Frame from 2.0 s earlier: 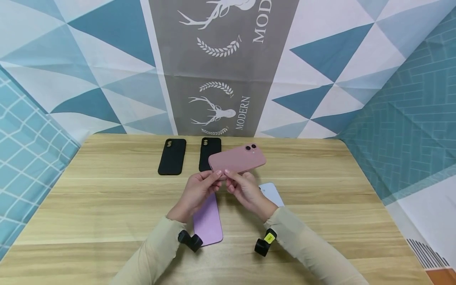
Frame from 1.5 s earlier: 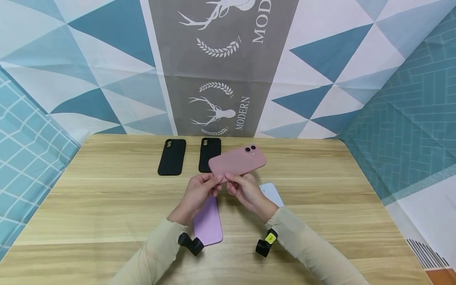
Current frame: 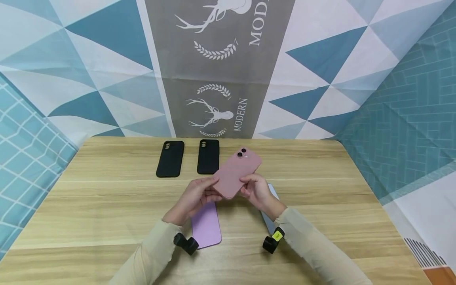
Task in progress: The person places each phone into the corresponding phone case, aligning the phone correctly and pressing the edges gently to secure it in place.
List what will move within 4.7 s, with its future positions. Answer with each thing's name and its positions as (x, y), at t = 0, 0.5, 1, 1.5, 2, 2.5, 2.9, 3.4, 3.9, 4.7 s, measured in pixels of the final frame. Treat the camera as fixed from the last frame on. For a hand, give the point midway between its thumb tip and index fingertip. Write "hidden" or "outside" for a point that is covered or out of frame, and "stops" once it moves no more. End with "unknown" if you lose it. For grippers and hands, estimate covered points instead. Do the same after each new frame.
phone in pink case: (237, 173) (236, 173) (236, 168) (257, 162) (279, 158) (292, 157) stops
left hand: (216, 183) (219, 186) (221, 185) (181, 164) (161, 160) unknown
right hand: (239, 181) (240, 175) (241, 171) (263, 164) (285, 158) (301, 157) (300, 157) (299, 158) (296, 158) (294, 162)

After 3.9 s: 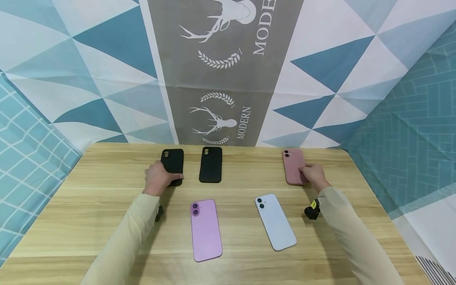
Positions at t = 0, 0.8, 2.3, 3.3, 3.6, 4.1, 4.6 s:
left hand: (166, 172) (156, 170) (155, 171) (156, 174) (155, 174) (153, 174) (157, 175)
right hand: (300, 166) (298, 171) (275, 205) (272, 220) (275, 216) (279, 209) (279, 207)

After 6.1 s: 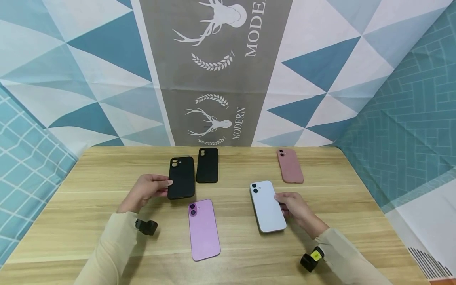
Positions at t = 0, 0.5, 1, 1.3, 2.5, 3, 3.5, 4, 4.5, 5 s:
black phone case: (181, 177) (187, 180) (191, 181) (197, 183) (224, 188) (233, 193) (237, 195) (240, 197) (243, 198) (246, 198)
pale blue-white phone: (267, 206) (266, 206) (264, 206) (263, 205) (256, 202) (254, 201) (255, 201) (256, 201) (259, 207) (260, 212)
left hand: (165, 182) (171, 185) (175, 186) (181, 187) (209, 193) (218, 197) (222, 199) (226, 201) (228, 203) (232, 202)
right hand: (272, 198) (270, 198) (268, 198) (267, 198) (260, 196) (258, 194) (255, 194) stops

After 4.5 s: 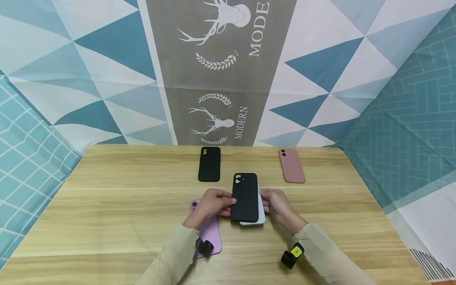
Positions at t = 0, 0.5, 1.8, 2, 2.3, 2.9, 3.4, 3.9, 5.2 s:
black phone case: (245, 197) (247, 196) (250, 198) (251, 201) (252, 204) (254, 211) (254, 212) (246, 199) (235, 182)
left hand: (230, 202) (234, 200) (233, 198) (229, 194) (228, 190) (232, 200) (233, 201) (224, 192) (211, 187)
right hand: (254, 193) (255, 192) (251, 192) (251, 193) (250, 194) (247, 199) (248, 198) (252, 195) (255, 195)

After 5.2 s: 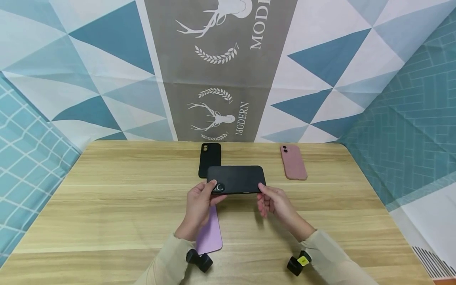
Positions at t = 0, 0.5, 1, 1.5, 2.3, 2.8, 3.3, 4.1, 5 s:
black phone case: (236, 180) (233, 180) (230, 180) (234, 182) (229, 185) (230, 187) (228, 185) (234, 199) (243, 215)
left hand: (212, 185) (209, 186) (206, 187) (209, 187) (224, 191) (224, 192) (222, 191) (224, 199) (233, 211)
right hand: (256, 193) (254, 193) (249, 190) (247, 188) (244, 187) (247, 183) (245, 184) (246, 186) (239, 194)

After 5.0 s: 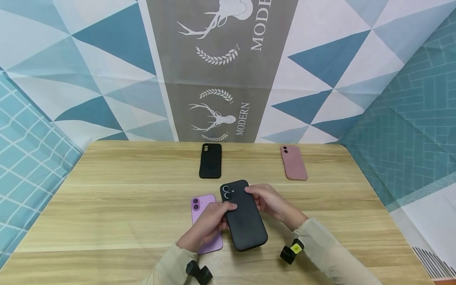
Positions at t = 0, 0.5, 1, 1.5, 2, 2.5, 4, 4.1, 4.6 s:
black phone case: (244, 215) (240, 201) (241, 187) (239, 189) (239, 184) (234, 182) (223, 183) stops
left hand: (234, 211) (231, 203) (229, 200) (226, 202) (222, 195) (243, 202) (236, 191) stops
right hand: (240, 194) (252, 186) (257, 182) (260, 181) (261, 182) (256, 184) (245, 187) (244, 188) (240, 186)

